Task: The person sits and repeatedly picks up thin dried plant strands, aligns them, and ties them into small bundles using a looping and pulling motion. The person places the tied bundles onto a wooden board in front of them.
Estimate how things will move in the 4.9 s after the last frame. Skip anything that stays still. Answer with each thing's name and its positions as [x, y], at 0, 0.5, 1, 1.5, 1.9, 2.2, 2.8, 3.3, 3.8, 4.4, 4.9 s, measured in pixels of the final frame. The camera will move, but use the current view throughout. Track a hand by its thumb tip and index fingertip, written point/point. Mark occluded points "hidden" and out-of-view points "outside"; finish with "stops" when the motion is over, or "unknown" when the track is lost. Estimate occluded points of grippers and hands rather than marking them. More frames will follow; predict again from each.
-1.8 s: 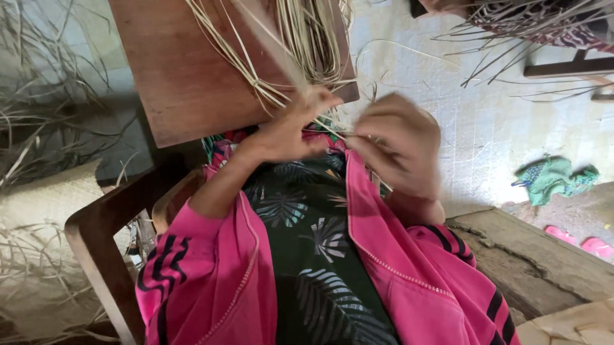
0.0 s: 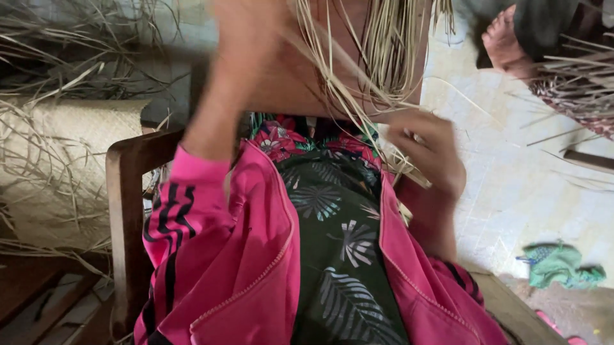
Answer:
single long pale dried strand: [336, 77] [317, 77] [323, 65] [316, 62] [341, 89] [345, 90] [259, 66] [304, 89] [315, 78] [328, 93] [321, 88]
left hand: [304, 44]/[316, 44] [357, 93]/[357, 102] [310, 47]/[313, 56] unknown
right hand: [387, 141]/[387, 141] [366, 99]/[364, 105] [376, 124]/[379, 130] [386, 134]/[387, 132] [360, 93]/[356, 98] [355, 87]/[349, 93] [375, 92]/[366, 95] [345, 91]/[340, 89] [344, 103]/[342, 112] [352, 106]/[348, 113] [425, 68]/[421, 68]

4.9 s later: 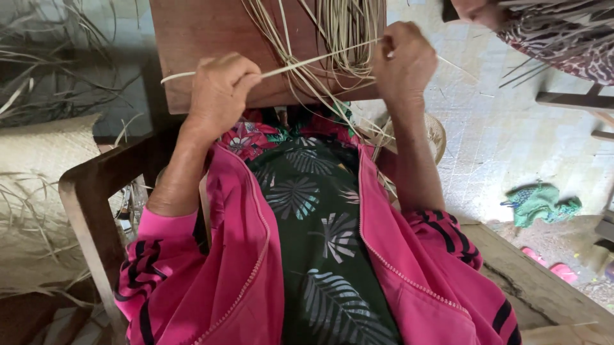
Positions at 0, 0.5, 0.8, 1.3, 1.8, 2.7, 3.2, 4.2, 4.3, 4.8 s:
knotted bunch of dried plant strands: [293, 64] [289, 65] [290, 66] [291, 65] [289, 60] [284, 61] [285, 66] [284, 64] [284, 64] [280, 60]
single long pale dried strand: [278, 71] [219, 85] [221, 82] [223, 81] [221, 79] [214, 74] stops
left hand: [261, 72]/[255, 81] [282, 63]/[283, 62] [281, 64]/[280, 63] [285, 64]/[285, 64] [283, 64]/[288, 62] [276, 66]/[273, 71] [280, 63]/[275, 71] stops
right hand: [387, 32]/[382, 32] [299, 84]/[301, 82] [297, 83]/[300, 82] [297, 80]/[300, 81] [293, 58]/[286, 63] [294, 59]/[297, 62] [292, 79]/[294, 80] outside/[378, 6] [305, 34]/[303, 42] [287, 48]/[292, 56]

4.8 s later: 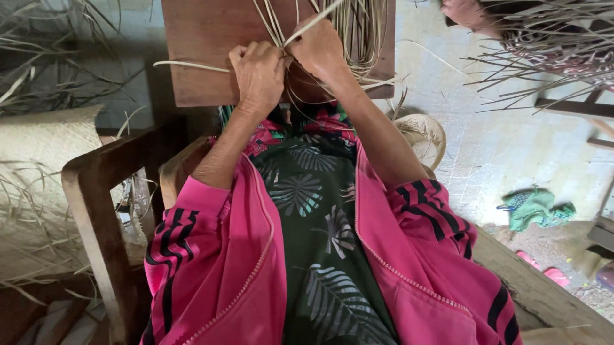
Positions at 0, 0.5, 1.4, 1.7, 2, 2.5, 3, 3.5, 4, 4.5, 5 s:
knotted bunch of dried plant strands: [286, 54] [286, 54] [291, 57] [293, 58] [294, 59] [295, 65] [298, 66] [294, 67] [296, 69] [297, 65] [298, 64]
single long pale dried strand: [219, 69] [221, 67] [186, 63] [219, 65] [221, 67] [225, 78] [241, 84] [234, 81] [231, 84] [209, 80] [220, 78]
left hand: [282, 54]/[278, 65] [283, 55]/[279, 65] [284, 53]/[280, 67] [285, 52]/[285, 65] [284, 56]/[286, 60] [289, 62]/[288, 71] outside/[252, 37] [298, 133]/[307, 107] [319, 120]/[318, 115] [279, 73]/[268, 64] [301, 67]/[283, 64]
right hand: [293, 42]/[297, 50] [294, 51]/[285, 50] [205, 64]/[183, 38] [306, 54]/[308, 42] [292, 76]/[300, 59] [295, 82]/[297, 67] [291, 90]/[296, 69] [298, 85]/[295, 72] [300, 76]/[298, 73] [302, 75]/[297, 66] [303, 73]/[299, 68]

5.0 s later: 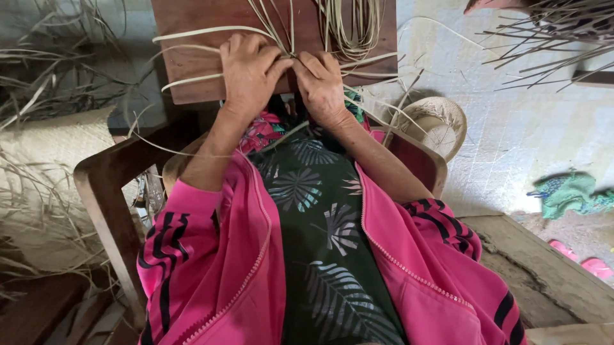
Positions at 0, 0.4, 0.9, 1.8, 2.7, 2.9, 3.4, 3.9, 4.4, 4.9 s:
knotted bunch of dried plant strands: [292, 56] [288, 56] [287, 55] [285, 52] [285, 52] [287, 54] [287, 57] [278, 50] [284, 56] [289, 60]
left hand: [295, 59]/[277, 56] [285, 63]/[280, 58] [279, 62]/[281, 65] [280, 56]/[280, 56] [272, 54]/[280, 53] [274, 67]/[277, 60] [284, 53]/[282, 57] [277, 51]/[271, 55] [282, 49]/[284, 54] [278, 59]/[278, 61]
right hand: [297, 65]/[293, 60] [296, 65]/[290, 58] [295, 67]/[289, 55] [293, 67]/[285, 50] [297, 62]/[287, 49] [301, 65]/[302, 33] [299, 62]/[305, 31] [269, 48]/[267, 42] [286, 74]/[287, 72] [313, 49]/[302, 39]

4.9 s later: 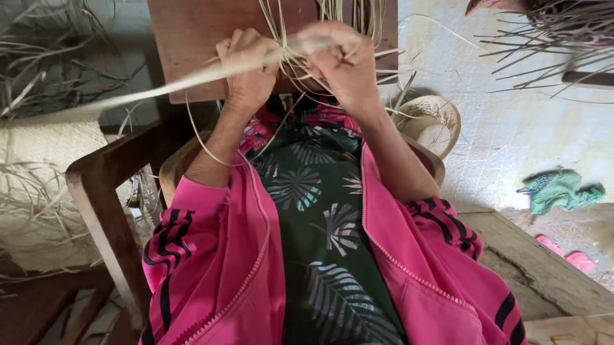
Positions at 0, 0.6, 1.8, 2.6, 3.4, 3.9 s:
left hand: [275, 55]/[275, 57] [277, 50]/[279, 52] [275, 48]/[271, 56] [284, 50]/[276, 56] [286, 43]/[272, 30] outside
right hand: [313, 45]/[302, 35] [303, 65]/[305, 67] [298, 65]/[304, 64] [336, 19]/outside [294, 71]/[289, 55] [286, 84]/[290, 63]

